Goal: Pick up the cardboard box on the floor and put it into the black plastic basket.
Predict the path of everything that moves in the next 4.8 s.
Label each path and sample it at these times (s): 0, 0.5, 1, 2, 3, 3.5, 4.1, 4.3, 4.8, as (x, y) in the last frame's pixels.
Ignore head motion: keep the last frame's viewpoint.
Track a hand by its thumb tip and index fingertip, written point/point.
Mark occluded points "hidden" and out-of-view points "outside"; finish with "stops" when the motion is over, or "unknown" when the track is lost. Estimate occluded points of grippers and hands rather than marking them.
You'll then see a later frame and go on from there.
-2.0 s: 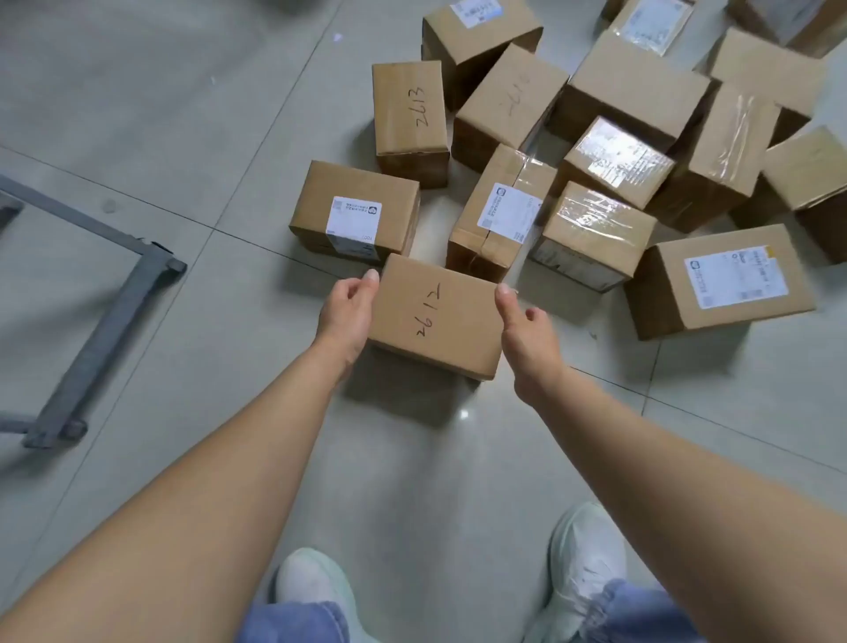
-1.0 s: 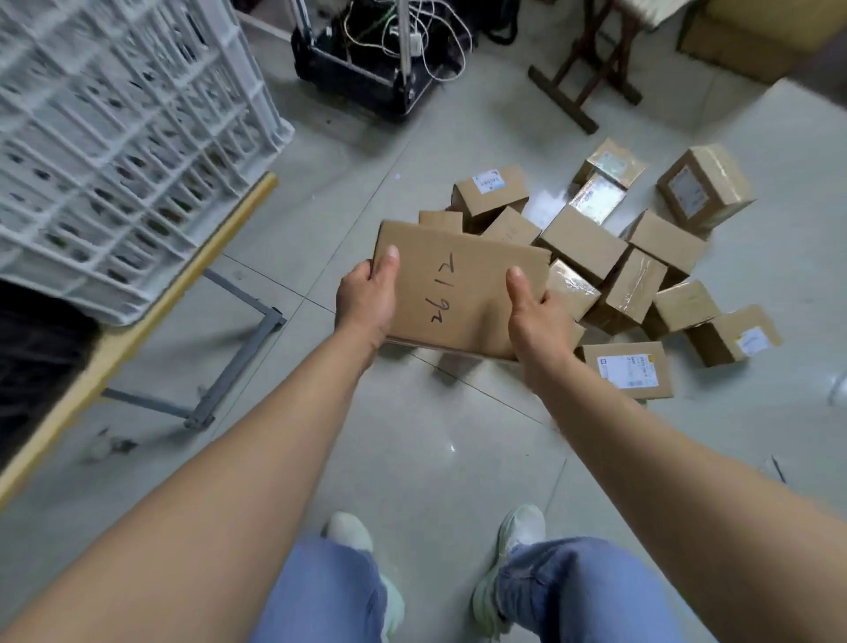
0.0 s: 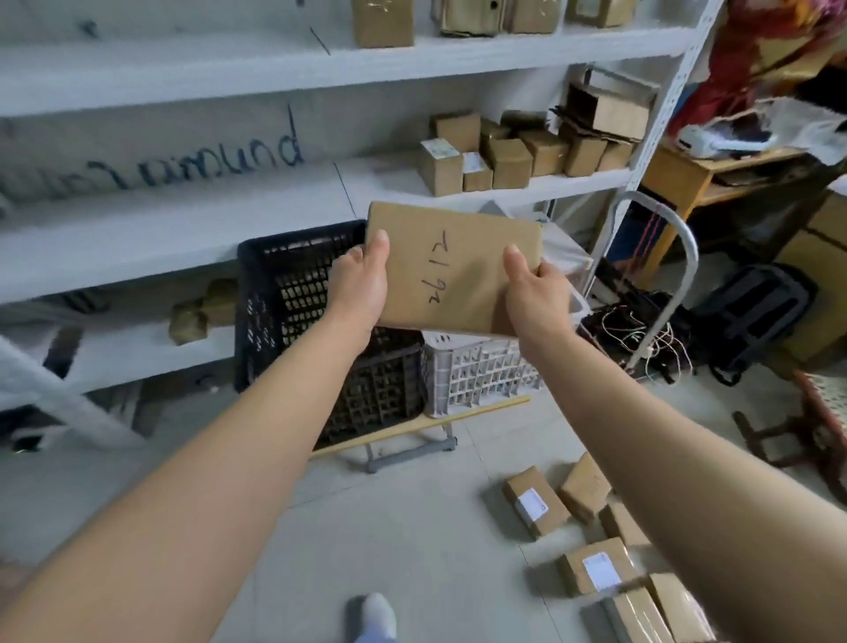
cardboard box marked 2612: (450, 269) (290, 247) (300, 252) (302, 301) (294, 291) (294, 291) hidden hidden hidden
left hand: (380, 228)/(393, 258) (220, 230)/(240, 250) (244, 253)/(257, 266) (284, 318)/(294, 328) (257, 249)/(272, 258) (312, 110)/(331, 123) (643, 143)/(679, 166) outside outside
right hand: (515, 243)/(513, 261) (340, 218)/(352, 238) (331, 228)/(340, 241) (317, 284)/(315, 270) (282, 228)/(293, 231) (338, 122)/(351, 123) (696, 197)/(721, 190) outside outside

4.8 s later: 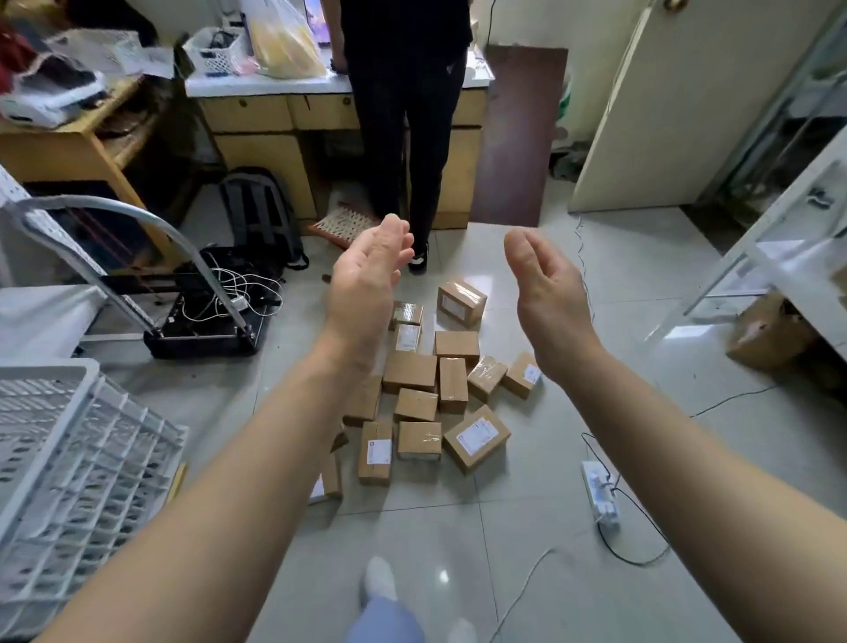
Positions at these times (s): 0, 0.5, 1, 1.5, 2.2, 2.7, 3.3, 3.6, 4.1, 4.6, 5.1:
cardboard box marked 2613: (339, 436) (339, 436) (339, 436) (339, 436) (339, 436) (339, 436) (315, 413) (272, 366) (157, 228) outside outside
left hand: (390, 220)/(413, 227) (323, 189)/(345, 195) (250, 251)/(267, 255) (204, 326)/(222, 327) (258, 398)/(274, 400) (300, 434)/(311, 439) (291, 428)/(304, 438) (240, 377)/(253, 382) (87, 230)/(107, 245) outside unknown
right hand: (508, 236)/(504, 231) (405, 199)/(414, 200) (317, 231)/(320, 234) (253, 281)/(260, 282) (267, 361)/(275, 354) (295, 399)/(301, 387) (289, 391)/(302, 384) (255, 337)/(270, 330) (154, 180)/(174, 201) outside outside

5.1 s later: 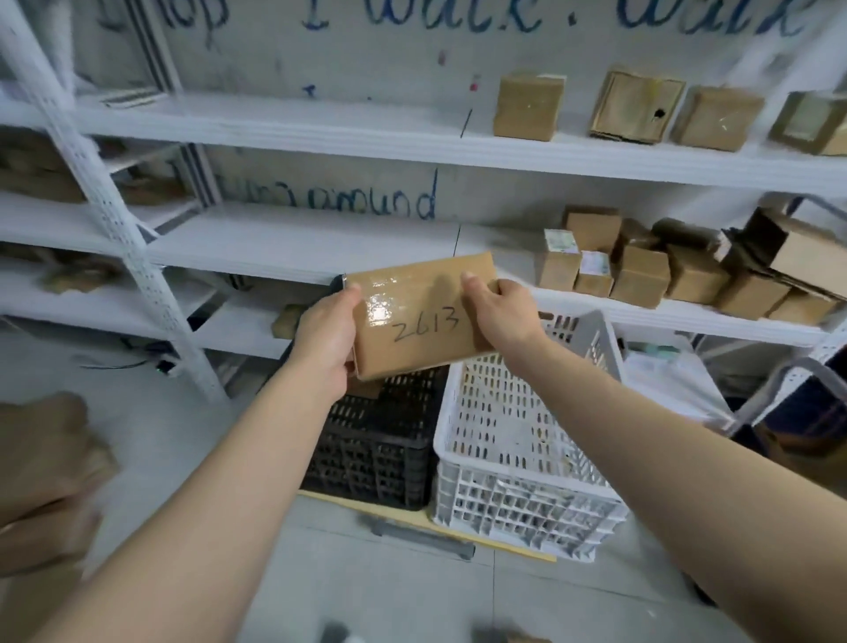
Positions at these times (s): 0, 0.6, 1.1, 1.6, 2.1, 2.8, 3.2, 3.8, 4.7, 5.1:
cardboard box marked 2613: (423, 316) (390, 326) (406, 350) (410, 360) (407, 349) (408, 360) stops
left hand: (357, 281)/(366, 294) (350, 315)/(345, 332) (376, 353)/(381, 373) (385, 357)/(391, 371) (384, 342)/(386, 355) (385, 213)/(401, 230) (504, 243)/(532, 267) outside unknown
right hand: (468, 268)/(469, 292) (401, 286)/(421, 293) (401, 309)/(412, 310) (412, 338)/(415, 328) (406, 314)/(408, 314) (399, 221)/(405, 228) (543, 285)/(554, 292) unknown

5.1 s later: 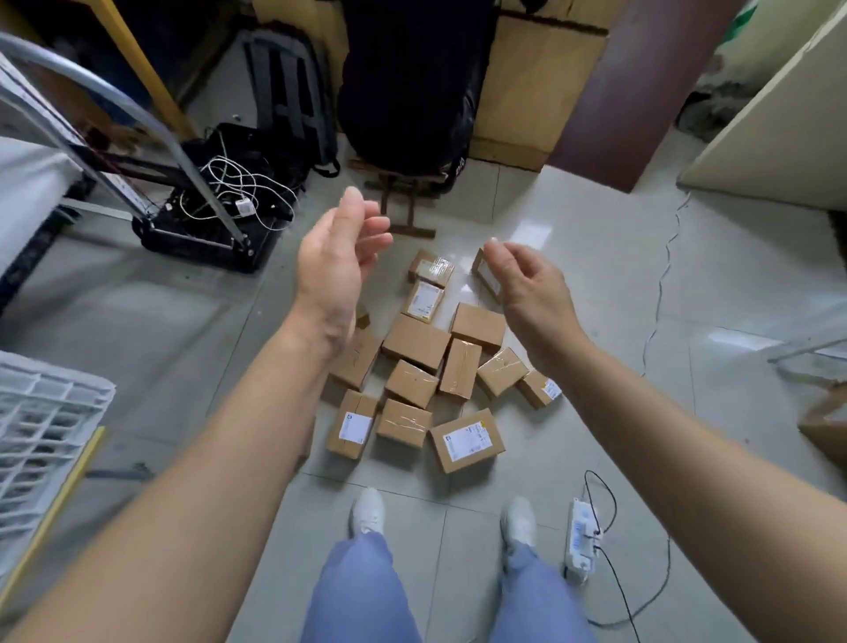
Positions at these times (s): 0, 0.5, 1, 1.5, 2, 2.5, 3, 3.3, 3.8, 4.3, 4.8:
labelled cardboard box marked 2615: (467, 441) (467, 441) (467, 441) (466, 443) (480, 409) (439, 295) (62, 279) outside hidden hidden hidden
left hand: (351, 192)/(385, 210) (402, 341)/(420, 346) (429, 393)/(438, 399) (438, 426)/(446, 436) (444, 391)/(454, 403) (373, 279)/(393, 302) outside unknown
right hand: (488, 243)/(477, 245) (496, 326)/(488, 328) (482, 380)/(482, 383) (483, 411)/(498, 415) (496, 374)/(506, 386) (488, 238)/(497, 249) (64, 131)/(118, 154) outside unknown

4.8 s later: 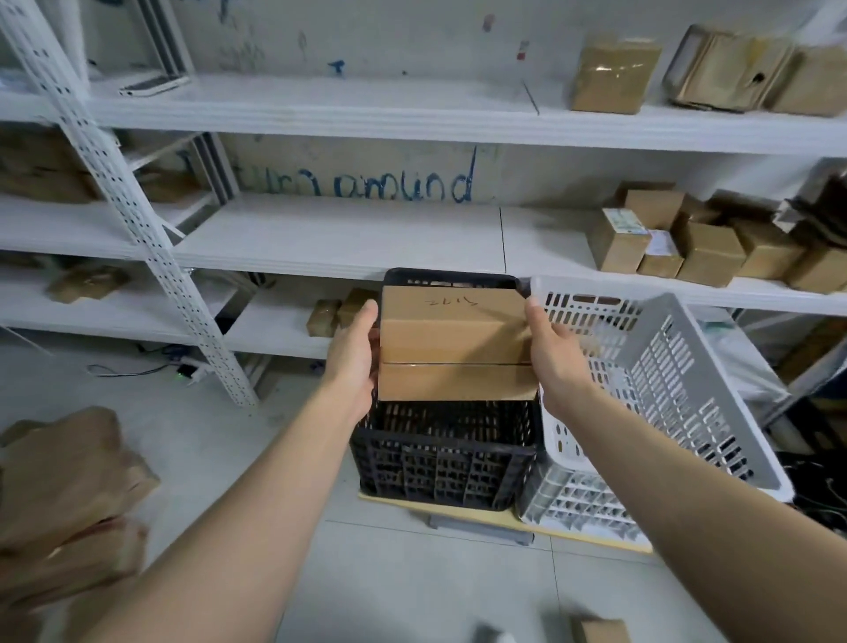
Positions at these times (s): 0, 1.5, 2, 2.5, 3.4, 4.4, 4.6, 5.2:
labelled cardboard box marked 2615: (457, 345) (422, 390) stops
left hand: (376, 304)/(387, 320) (387, 408)/(392, 408) unknown
right hand: (534, 298)/(531, 326) (446, 364)/(456, 356) unknown

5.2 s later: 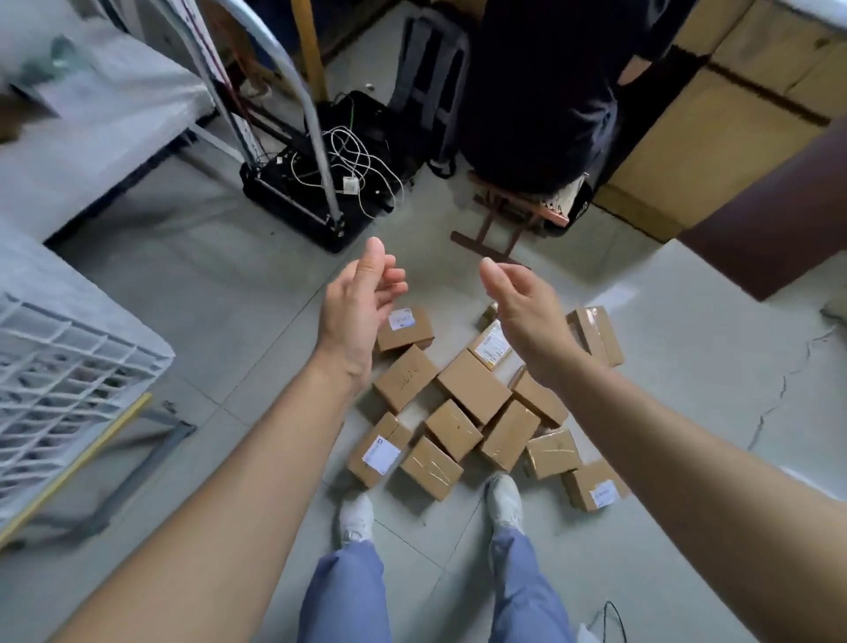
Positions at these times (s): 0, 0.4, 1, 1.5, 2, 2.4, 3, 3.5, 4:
cardboard box marked 2616: (405, 378) (405, 378) (405, 378) (407, 375) (360, 268) (173, 48) hidden hidden hidden
left hand: (370, 242)/(398, 261) (376, 320)/(389, 328) (377, 367)/(373, 377) (371, 370)/(379, 381) (305, 268)/(307, 278) outside unknown
right hand: (483, 257)/(479, 262) (442, 303)/(444, 302) (411, 347)/(415, 342) (411, 349)/(423, 353) (377, 226)/(396, 231) outside unknown

